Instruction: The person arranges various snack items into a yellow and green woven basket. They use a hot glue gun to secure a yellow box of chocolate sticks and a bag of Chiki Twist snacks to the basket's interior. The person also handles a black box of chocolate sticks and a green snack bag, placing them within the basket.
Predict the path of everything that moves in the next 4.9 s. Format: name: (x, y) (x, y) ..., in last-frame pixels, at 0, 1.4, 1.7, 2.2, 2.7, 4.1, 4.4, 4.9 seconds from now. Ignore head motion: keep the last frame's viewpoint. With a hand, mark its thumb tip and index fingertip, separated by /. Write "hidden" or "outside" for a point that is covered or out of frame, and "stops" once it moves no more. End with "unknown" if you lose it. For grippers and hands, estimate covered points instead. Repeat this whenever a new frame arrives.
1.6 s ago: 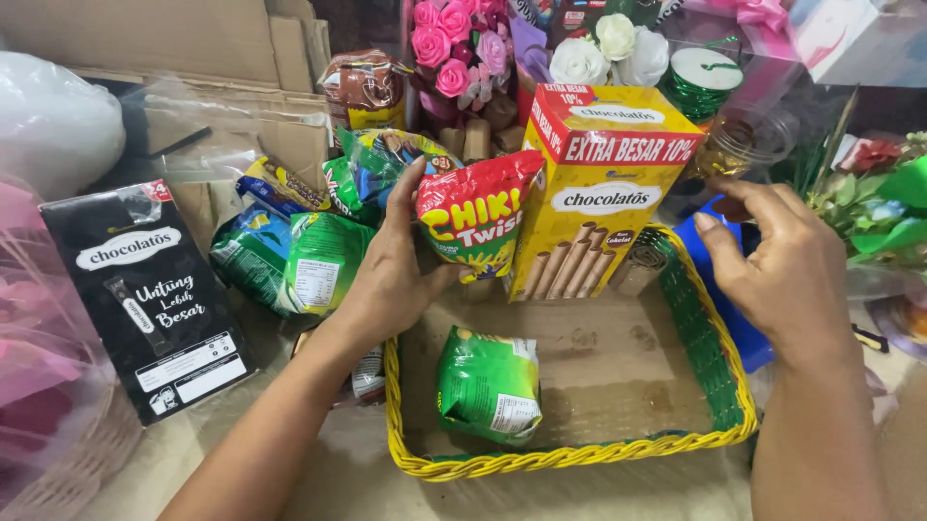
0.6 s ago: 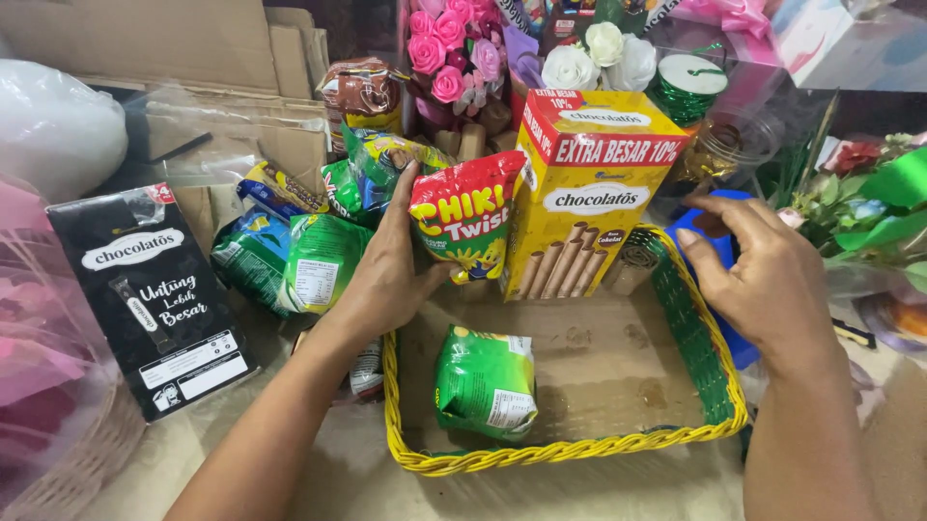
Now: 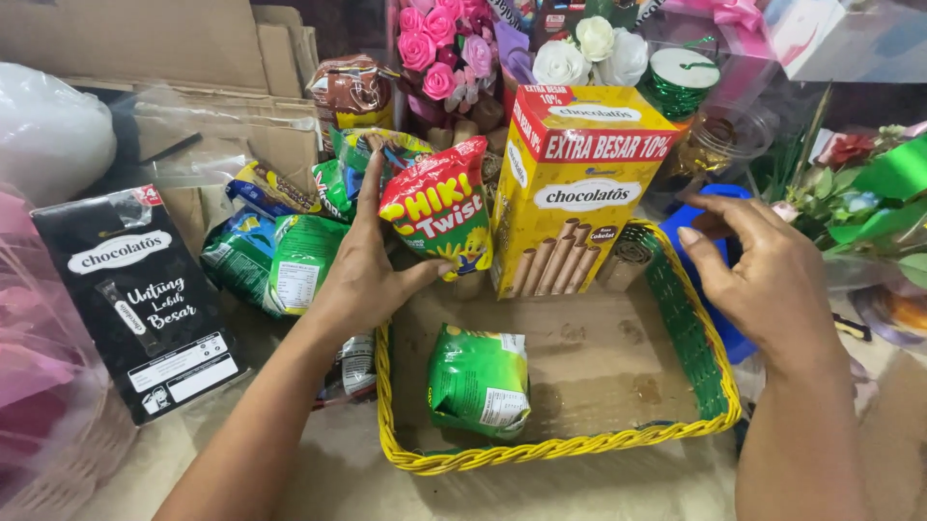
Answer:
red and green Chiki Twist snack bag: (437, 208) (459, 207) (458, 207) (456, 207) (450, 206) (445, 262) stops
yellow and green woven basket: (553, 353) (553, 353) (553, 353) (553, 353) (553, 353) (544, 386) (542, 387) (539, 376)
yellow Chocolatos box: (578, 194) (578, 194) (578, 194) (578, 194) (578, 194) (566, 225) stops
green snack bag: (478, 381) (478, 381) (478, 381) (478, 381) (478, 381) (517, 445) stops
left hand: (447, 267)/(373, 148) (455, 255)/(414, 141) (454, 249)/(412, 144) (444, 223)/(382, 120) (440, 219)/(383, 120) (440, 282)/(405, 205) (444, 282)/(418, 226) (440, 284)/(409, 238)
right hand: (688, 232)/(690, 200) (682, 244)/(678, 214) (671, 244)/(672, 214) (662, 257)/(680, 253) (609, 385)/(614, 349) (604, 507)/(622, 482) (611, 512)/(626, 480) (784, 265)/(790, 264)

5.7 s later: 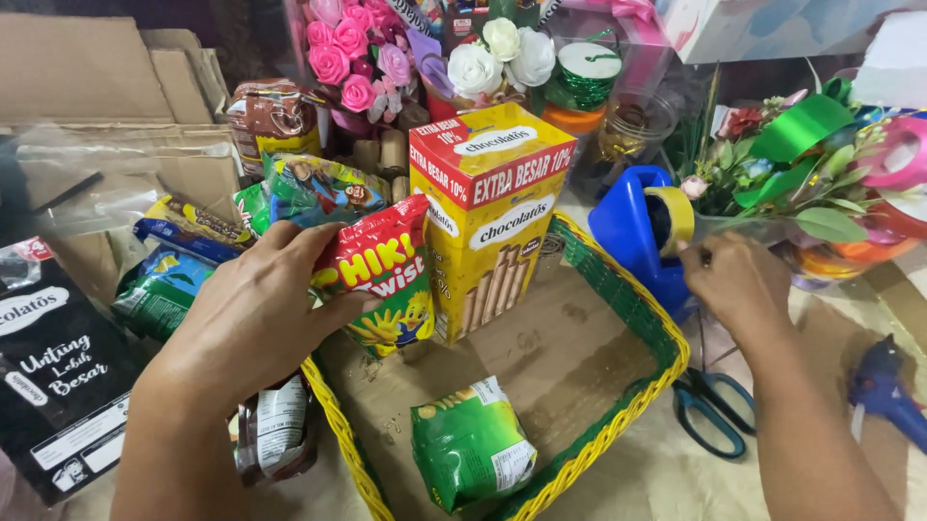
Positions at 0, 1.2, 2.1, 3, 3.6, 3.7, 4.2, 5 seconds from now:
left hand: (370, 300)/(336, 255) (362, 301)/(328, 256) (360, 303)/(329, 251) (361, 297)/(331, 249) (367, 295)/(331, 254) (366, 295)/(332, 254) (365, 296)/(330, 258) (370, 293)/(360, 203)
right hand: (678, 242)/(698, 275) (716, 282)/(718, 297) (714, 297)/(709, 306) (697, 296)/(696, 324) (697, 295)/(689, 306) (700, 297)/(689, 309) (701, 300)/(696, 312) (676, 326)/(694, 362)

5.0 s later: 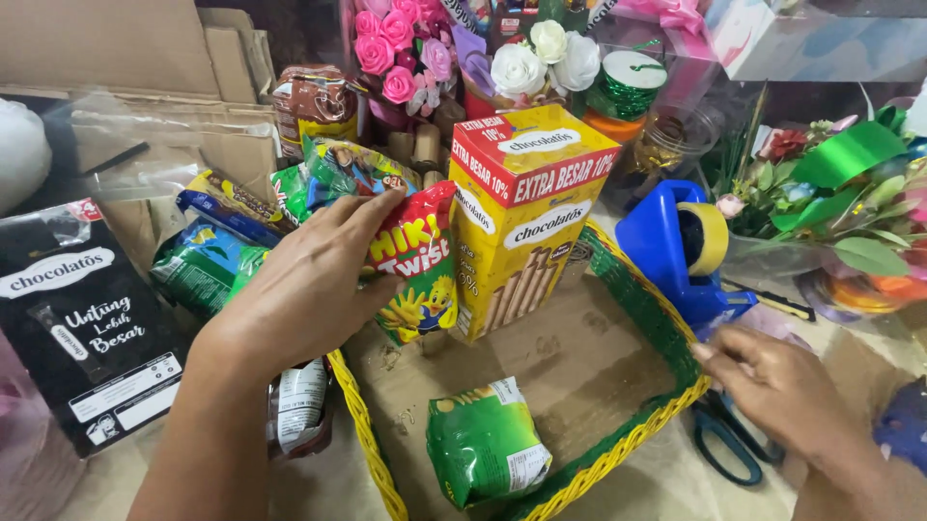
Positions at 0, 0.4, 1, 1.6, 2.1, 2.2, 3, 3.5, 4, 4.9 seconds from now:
red and green Chiki Twist snack bag: (413, 262) (419, 262) (430, 260) (439, 261) (445, 260) (444, 260) (448, 263) (444, 262) (446, 259) (447, 255)
left hand: (403, 282)/(401, 192) (427, 303)/(411, 197) (439, 327)/(418, 198) (457, 306)/(426, 209) (452, 286)/(423, 214) (450, 278)/(422, 222) (436, 279)/(420, 234) (441, 294)/(416, 228) (450, 300)/(418, 229) (451, 295)/(420, 223)
right hand: (704, 345)/(718, 383) (531, 338)/(566, 342) (494, 315)/(502, 310) (494, 311)/(494, 300) (474, 312)/(489, 299) (465, 313)/(488, 298) (463, 283)/(508, 287) (492, 305)/(519, 296) (476, 318)/(491, 297) (468, 307)/(483, 285)

